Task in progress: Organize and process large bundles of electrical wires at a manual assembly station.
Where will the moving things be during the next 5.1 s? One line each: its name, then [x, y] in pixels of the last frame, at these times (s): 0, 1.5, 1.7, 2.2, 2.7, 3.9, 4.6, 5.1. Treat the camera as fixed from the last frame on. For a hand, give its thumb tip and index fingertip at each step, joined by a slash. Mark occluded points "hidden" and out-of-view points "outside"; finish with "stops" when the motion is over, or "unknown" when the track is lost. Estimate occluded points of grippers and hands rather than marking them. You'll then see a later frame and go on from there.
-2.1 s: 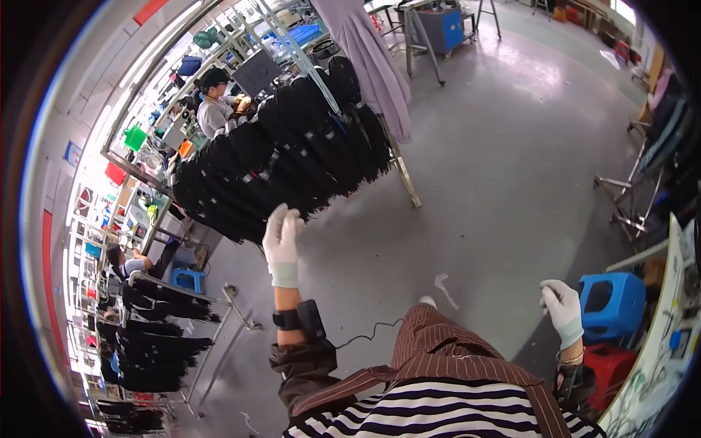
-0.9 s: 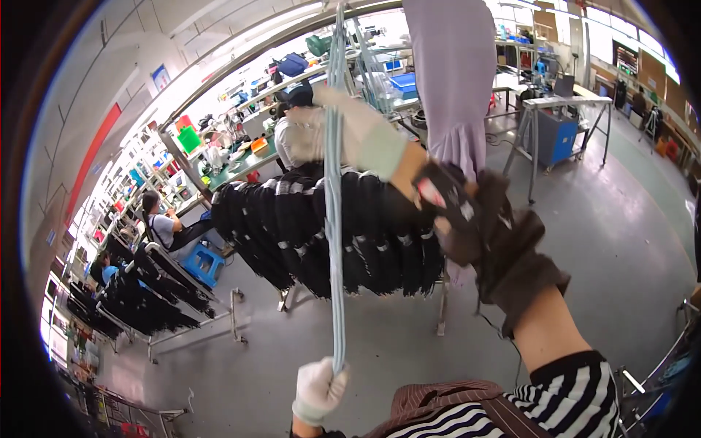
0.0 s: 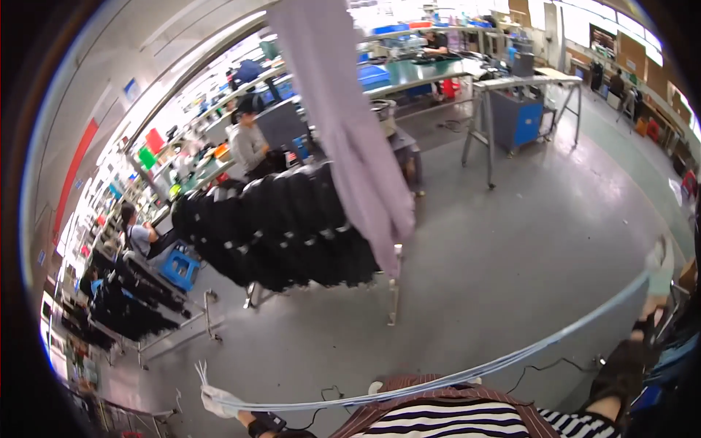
bundle of light blue cables: [460, 377] [614, 134] [614, 125] [623, 114] [613, 105] [572, 63] [529, 52] [502, 43]
left hand: [202, 387]/[201, 391] [608, 140]/[611, 136] [608, 127]/[609, 126] [617, 110]/[619, 114] [604, 102]/[605, 104] [573, 63]/[574, 64] [526, 47]/[527, 47] [499, 39]/[500, 40]
right hand: [665, 238]/[657, 230] [620, 127]/[617, 126] [613, 118]/[611, 119] [628, 110]/[626, 110] [617, 97]/[616, 99] [568, 55]/[567, 57] [532, 55]/[531, 56] [504, 45]/[502, 46]

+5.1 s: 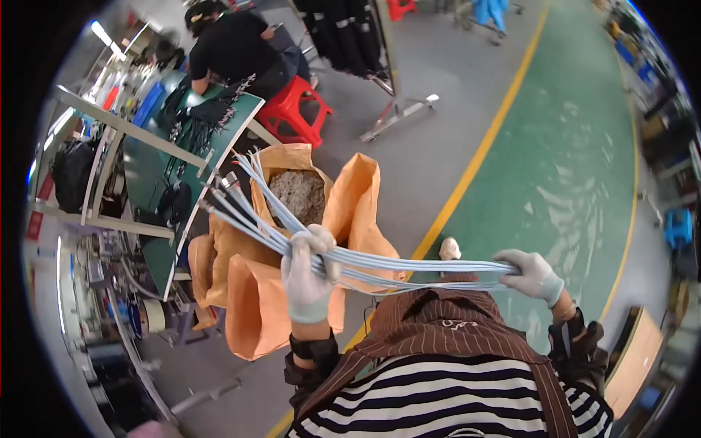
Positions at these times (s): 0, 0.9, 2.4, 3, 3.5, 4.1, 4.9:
bundle of light blue cables: [378, 266] [271, 20] [196, 138] [202, 122] [202, 122] [202, 122] hidden
left hand: [298, 237]/[319, 246] [188, 54]/[188, 58] [206, 109]/[205, 116] [240, 95]/[233, 102] [400, 164]/[401, 170] [547, 228]/[548, 226] outside/[503, 434]
right hand: [503, 272]/[498, 256] outside [201, 107]/[203, 109] [254, 77]/[255, 84] [315, 89]/[318, 98] [419, 260]/[426, 264] outside

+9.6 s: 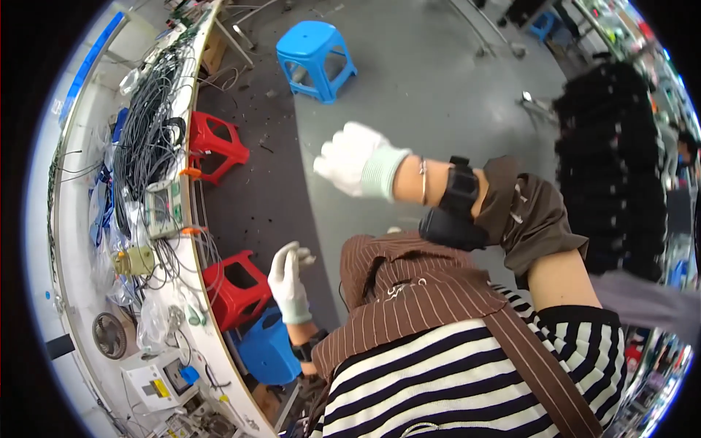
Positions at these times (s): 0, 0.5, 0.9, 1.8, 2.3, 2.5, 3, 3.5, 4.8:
left hand: [291, 254]/[296, 246] [193, 92]/[200, 88] [216, 45]/[215, 47] [180, 83]/[179, 86] [178, 77]/[179, 82] [177, 74]/[177, 78] [187, 47]/[189, 47] [200, 57]/[202, 59] [210, 26]/[210, 30]
right hand: [338, 160]/[337, 159] [245, 57]/[245, 58] [224, 28]/[222, 30] [196, 33]/[198, 36] [179, 44]/[181, 48] [176, 48]/[177, 52] [217, 20]/[220, 25] outside [312, 37]/[322, 44]

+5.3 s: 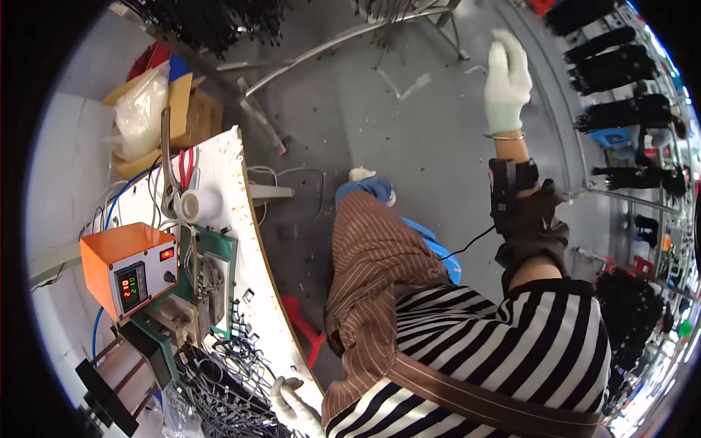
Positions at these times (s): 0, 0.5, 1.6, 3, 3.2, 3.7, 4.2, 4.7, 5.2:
left hand: [283, 385]/[280, 377] [319, 387]/[314, 376] [393, 328]/[384, 310] [370, 299]/[355, 296] [372, 296]/[361, 292] [378, 298]/[376, 290] [366, 292]/[360, 288] [309, 360]/[300, 352] [279, 395]/[262, 394]

